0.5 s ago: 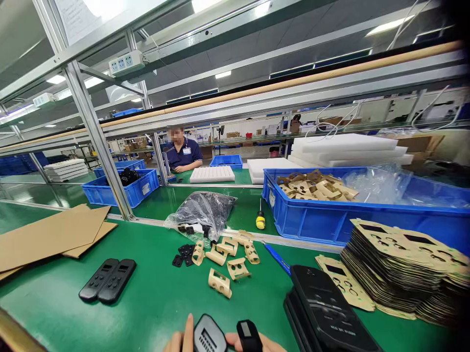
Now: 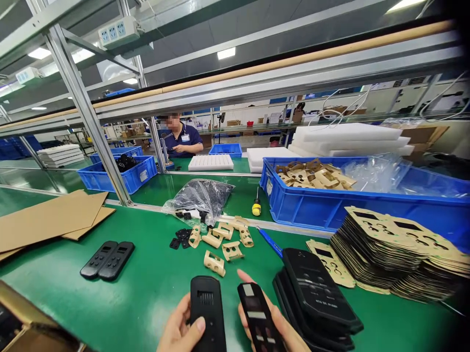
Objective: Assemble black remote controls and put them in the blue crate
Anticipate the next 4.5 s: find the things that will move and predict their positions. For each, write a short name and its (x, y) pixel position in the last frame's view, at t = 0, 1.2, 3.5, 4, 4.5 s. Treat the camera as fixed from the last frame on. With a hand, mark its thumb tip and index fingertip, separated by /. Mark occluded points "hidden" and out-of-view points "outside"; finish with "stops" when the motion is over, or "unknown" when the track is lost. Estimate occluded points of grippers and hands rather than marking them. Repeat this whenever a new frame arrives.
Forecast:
stack of black remote controls: (317, 296) (317, 296) (321, 312) hidden hidden
black remote shell: (208, 314) (234, 350) hidden hidden hidden
black remote faceplate: (259, 318) (235, 346) hidden hidden hidden
left hand: (199, 316)/(202, 292) (219, 336)/(222, 310) (305, 287)/(293, 270) unknown
right hand: (272, 300)/(241, 277) (236, 324)/(229, 294) (385, 351)/(296, 277) unknown

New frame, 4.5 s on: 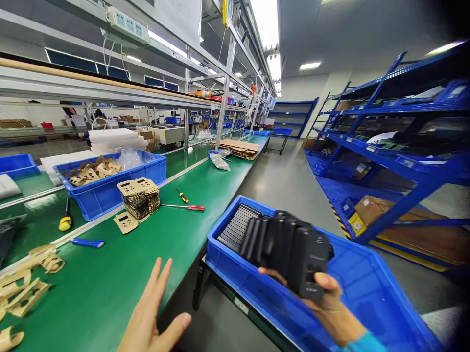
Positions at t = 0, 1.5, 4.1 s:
stack of black remote controls: (288, 250) (303, 262) hidden
pile of peeled tan backing papers: (26, 284) (26, 284) outside
left hand: (178, 309)/(171, 264) (152, 315)/(153, 283) outside

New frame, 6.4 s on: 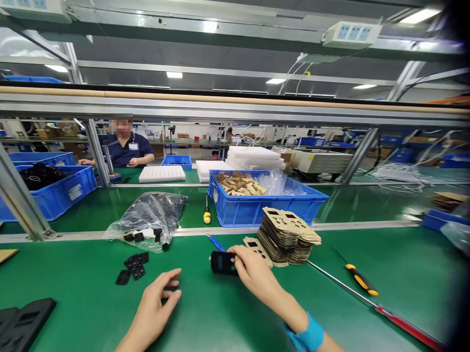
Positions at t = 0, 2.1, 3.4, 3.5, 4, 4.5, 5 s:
black remote shell: (28, 325) (125, 297) (199, 306) (199, 305) (199, 304) (199, 301) (198, 300)
black remote faceplate: (226, 263) (229, 290) (201, 295) (200, 294) (200, 292) stops
left hand: (179, 289)/(182, 271) (121, 318)/(114, 272) (193, 292)/(198, 281) stops
right hand: (239, 256)/(228, 255) (233, 270)/(218, 258) (205, 285)/(200, 269) (205, 286)/(199, 270) (204, 288)/(198, 271) (206, 283)/(200, 270) (203, 290)/(198, 272)

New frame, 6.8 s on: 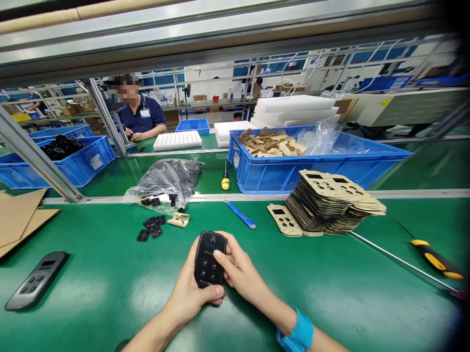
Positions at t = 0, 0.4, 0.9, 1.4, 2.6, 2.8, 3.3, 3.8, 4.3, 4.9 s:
black remote shell: (210, 261) (232, 241) stops
black remote faceplate: (210, 259) (231, 238) stops
black remote shell: (38, 281) (38, 281) (38, 281) (38, 281) (49, 274) (109, 254) (214, 258) (215, 262) (213, 262) (215, 266)
black remote faceplate: hidden hidden (262, 206) (226, 268) (247, 241) (251, 236) (251, 242) (220, 259) (216, 261) (216, 264)
left hand: (228, 287)/(201, 238) (202, 251)/(197, 235) (204, 252)/(202, 239) (210, 260)/(205, 269) (64, 277)/(36, 257) (121, 262)/(106, 235) (216, 262)/(209, 231) (208, 252)/(213, 243) (207, 253)/(212, 242) (212, 260)/(214, 240)
right hand: (216, 248)/(213, 235) (247, 219)/(243, 215) (274, 213)/(265, 207) (218, 279)/(214, 252) unknown

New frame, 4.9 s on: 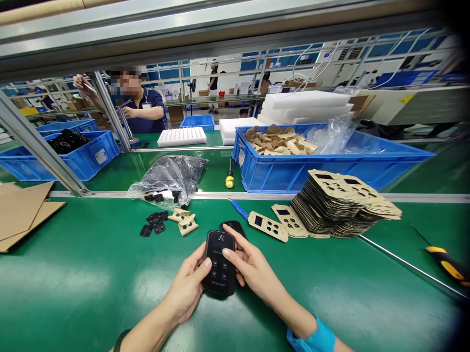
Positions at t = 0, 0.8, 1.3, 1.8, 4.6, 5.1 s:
black remote shell: (218, 264) (216, 262) (237, 238) stops
black remote faceplate: (219, 262) (216, 260) (237, 235) stops
faceplate with tan backing: (268, 226) (268, 226) (260, 220) (281, 209) hidden hidden
left hand: (215, 258)/(217, 238) (236, 292)/(211, 236) (220, 274)/(201, 235) (211, 263)/(199, 237) unknown
right hand: (224, 247)/(222, 227) (222, 249)/(219, 234) (252, 219)/(247, 211) (278, 216)/(272, 202) unknown

